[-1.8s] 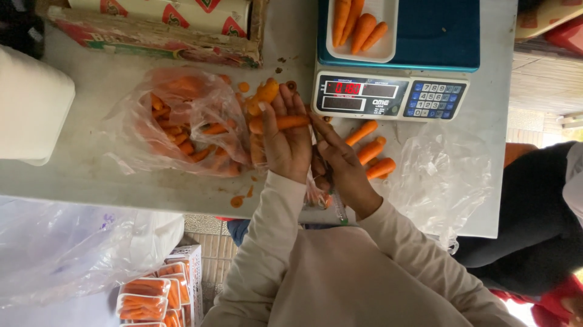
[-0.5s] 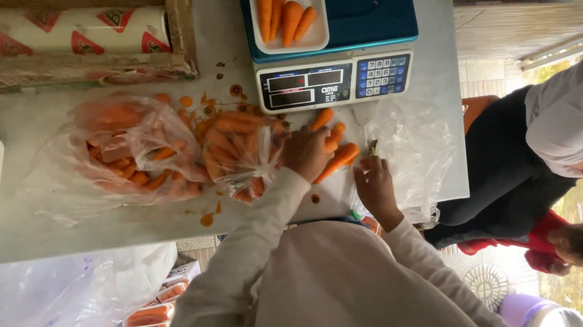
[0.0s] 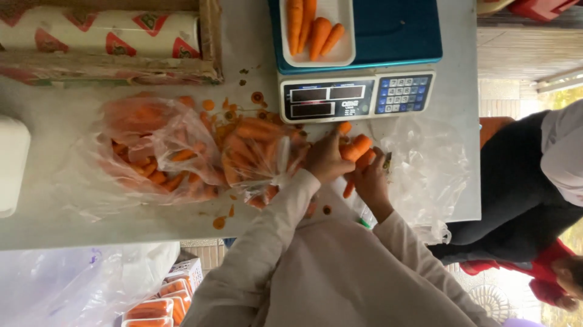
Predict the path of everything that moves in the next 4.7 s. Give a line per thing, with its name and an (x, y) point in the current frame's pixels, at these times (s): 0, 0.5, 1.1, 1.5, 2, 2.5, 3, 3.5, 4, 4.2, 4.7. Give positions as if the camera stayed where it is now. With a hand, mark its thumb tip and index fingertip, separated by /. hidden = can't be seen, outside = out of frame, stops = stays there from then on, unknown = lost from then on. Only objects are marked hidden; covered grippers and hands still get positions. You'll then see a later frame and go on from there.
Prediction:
long curved carrot: (308, 18) (308, 18) (308, 18) (308, 18) (308, 18) (308, 18) (308, 18) outside (302, 6) stops
medium tapered carrot: (294, 23) (294, 23) (294, 23) (294, 23) (294, 23) (294, 23) (294, 23) (298, 32) (301, 39) (292, 23) hidden
short stubby carrot: (319, 36) (319, 36) (319, 36) hidden hidden hidden (252, 82) hidden hidden hidden hidden
small carrot: (332, 39) (332, 39) (332, 39) (332, 39) (335, 30) (339, 20) hidden hidden hidden hidden hidden
long straight carrot: (358, 173) (348, 162) (356, 143) (365, 94) (367, 70) (365, 37) (359, 7) (341, 11) (338, 23) outside (337, 9)
slim carrot: (343, 129) (343, 129) (336, 129) hidden hidden hidden hidden (215, 118) hidden hidden hidden
thick carrot: (356, 148) (248, 83) (239, 81) stops
left hand: (351, 167)/(347, 134) (256, 99)/(240, 90) (346, 141)/(331, 82) (343, 44)/(326, 22) (340, 40)/(337, 34) (331, 28)/(328, 21) (264, 104)/(248, 92) outside (315, 26)/(296, 4) outside (309, 9)/(291, 3)
right hand: (357, 165)/(377, 147) (343, 131)/(357, 131) (346, 126)/(351, 111) (374, 78)/(372, 64) (376, 64)/(377, 38) (381, 27)/(384, 0) outside outside outside outside outside

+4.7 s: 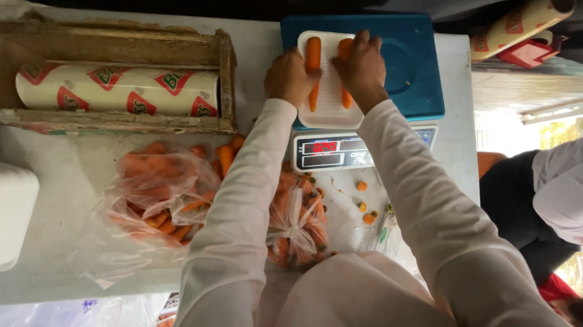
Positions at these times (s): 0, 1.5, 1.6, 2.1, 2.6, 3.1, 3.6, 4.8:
medium tapered carrot: hidden (323, 63) (325, 58) (326, 97) (333, 94) (340, 99) stops
short stubby carrot: hidden hidden hidden hidden hidden (226, 163) (261, 166) (328, 80)
left hand: (320, 72)/(303, 65) (326, 57)/(322, 36) (326, 68)/(318, 46) (267, 75)/(267, 65) (259, 164)/(245, 146) (236, 174)/(223, 165) (272, 171)/(269, 146) (331, 89)/(322, 83)
right hand: (336, 58)/(356, 42) (357, 52)/(361, 57) (359, 60)/(349, 75) (325, 91)/(331, 95) (315, 85)/(321, 78) (255, 142)/(252, 137) (278, 145)/(275, 137) (345, 101)/(345, 91)

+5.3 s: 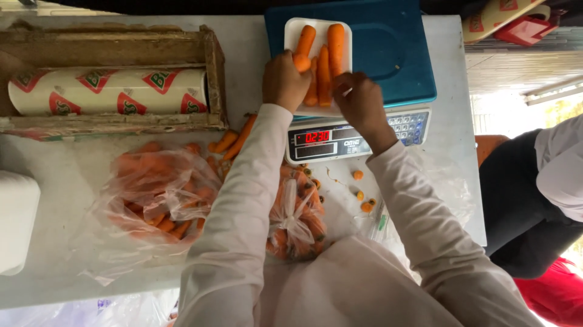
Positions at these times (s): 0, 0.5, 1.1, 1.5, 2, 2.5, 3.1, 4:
white foam tray: (318, 66) (318, 66) (318, 66) (318, 66) (318, 66) (318, 66) (318, 66) (384, 56)
long curved carrot: (304, 47) (306, 45) (303, 52) (301, 56) (299, 61) (301, 60) (301, 60) (367, 49)
medium tapered carrot: (312, 84) (312, 84) (312, 84) (312, 84) (312, 84) (312, 84) (312, 84) (380, 77)
short stubby carrot: (302, 64) (312, 48) (324, 31) (324, 34) (318, 42) (318, 42) (318, 42) (389, 33)
long straight carrot: (337, 55) (338, 52) (338, 51) (340, 50) (338, 55) (340, 57) (340, 57) (408, 49)
slim carrot: (324, 77) (324, 77) (324, 77) (324, 77) (324, 77) (324, 77) (324, 77) (394, 73)
left hand: (308, 66)/(297, 65) (312, 57)/(297, 50) (334, 27)/(317, 18) (327, 22)/(315, 20) (297, 35)/(289, 36) (172, 160)/(155, 179) (222, 160)/(222, 153) (265, 145)/(267, 139)
right hand: (339, 89)/(332, 90) (336, 61)/(346, 73) (340, 63)/(344, 60) (340, 63)/(346, 58) (341, 59)/(348, 58) (406, 92)/(401, 96) (389, 109)/(382, 105) (402, 116)/(403, 109)

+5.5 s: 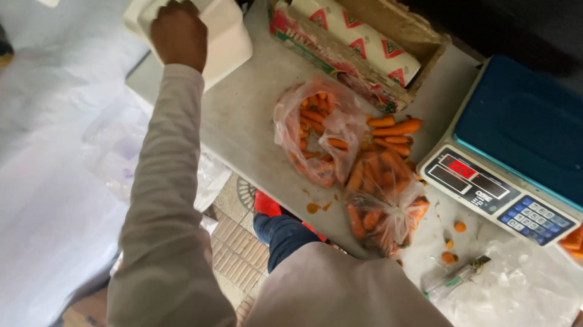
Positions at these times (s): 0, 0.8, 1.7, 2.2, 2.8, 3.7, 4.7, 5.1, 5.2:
white foam tray: (178, 20) (473, 140) (538, 120) (538, 120) (533, 125) (505, 137) stops
green-handled knife: (457, 279) (457, 279) (457, 279) (457, 279) (457, 279) (457, 279) (529, 289) (527, 300) (532, 301)
thick carrot: (399, 128) hidden hidden (442, 143) (570, 133) (570, 117) (457, 225) (444, 232) (444, 231)
left hand: (188, 19)/(189, 20) (474, 165)/(493, 166) (493, 253)/(503, 251) (465, 211)/(491, 198) (527, 135)/(529, 109) (546, 142)/(567, 119) (467, 241)/(473, 222) (455, 247)/(463, 227) (452, 245)/(461, 227)
right hand: (550, 204)/(550, 162) (511, 164)/(500, 155) (405, 134)/(407, 120) (445, 156)/(454, 129) outside/(578, 127) (573, 111)/(572, 116) (494, 282)/(502, 257) (473, 277)/(475, 241) (473, 276)/(473, 241)

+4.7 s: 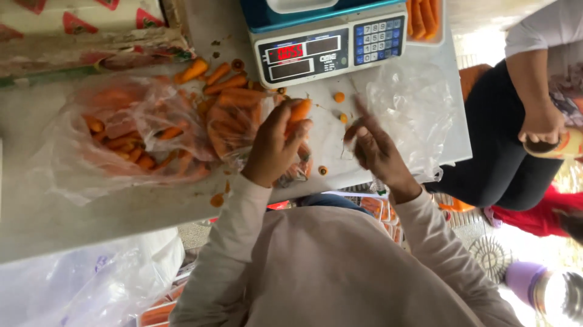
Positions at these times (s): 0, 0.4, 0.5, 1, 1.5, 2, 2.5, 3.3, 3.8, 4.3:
green-handled knife: (366, 123) (323, 158) (320, 158) (351, 173) (353, 140) (317, 150) stops
knotted clear bag of carrots: (255, 134) (255, 134) (255, 134) (255, 134) (255, 134) (255, 134) (255, 134) (254, 131) (252, 143) (250, 153)
thick carrot: (297, 115) (292, 132) (291, 131) (296, 128) (328, 111) (335, 72) outside outside stops
left hand: (311, 122)/(305, 101) (307, 136)/(301, 113) (305, 137)/(299, 114) (323, 142)/(304, 107) (341, 147)/(322, 98) (332, 79)/(333, 52) outside (282, 153)/(268, 136) (248, 122)/(250, 121) (245, 113)/(243, 103)
right hand: (364, 129)/(358, 102) (331, 150)/(310, 118) (330, 150)/(308, 120) (347, 125)/(326, 105) (352, 127)/(356, 112) (367, 70)/(357, 67) outside (288, 121)/(281, 117) (285, 134)/(283, 132) (262, 121)/(260, 118)

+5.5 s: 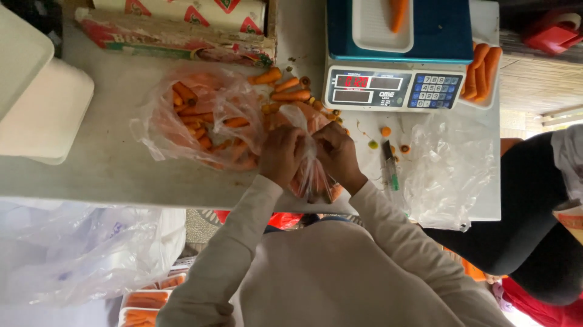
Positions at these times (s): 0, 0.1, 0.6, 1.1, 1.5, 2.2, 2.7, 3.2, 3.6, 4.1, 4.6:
left hand: (303, 139)/(304, 134) (300, 135)/(299, 131) (299, 130)/(294, 135) (308, 169)/(304, 148) (296, 170)/(305, 162) (306, 149)/(305, 145) (318, 167)/(305, 160) (306, 158)/(306, 156) (308, 158)/(307, 155) (313, 163)/(306, 158) (313, 163)/(309, 158)
right hand: (312, 139)/(314, 141) (311, 142)/(313, 144) (322, 155)/(317, 159) (321, 151)/(311, 142) (330, 136)/(328, 131) (330, 149)/(328, 149) (333, 132)/(321, 127) (318, 157)/(311, 149) (318, 158)/(315, 151) (319, 161)/(319, 156) (318, 157)/(313, 155)

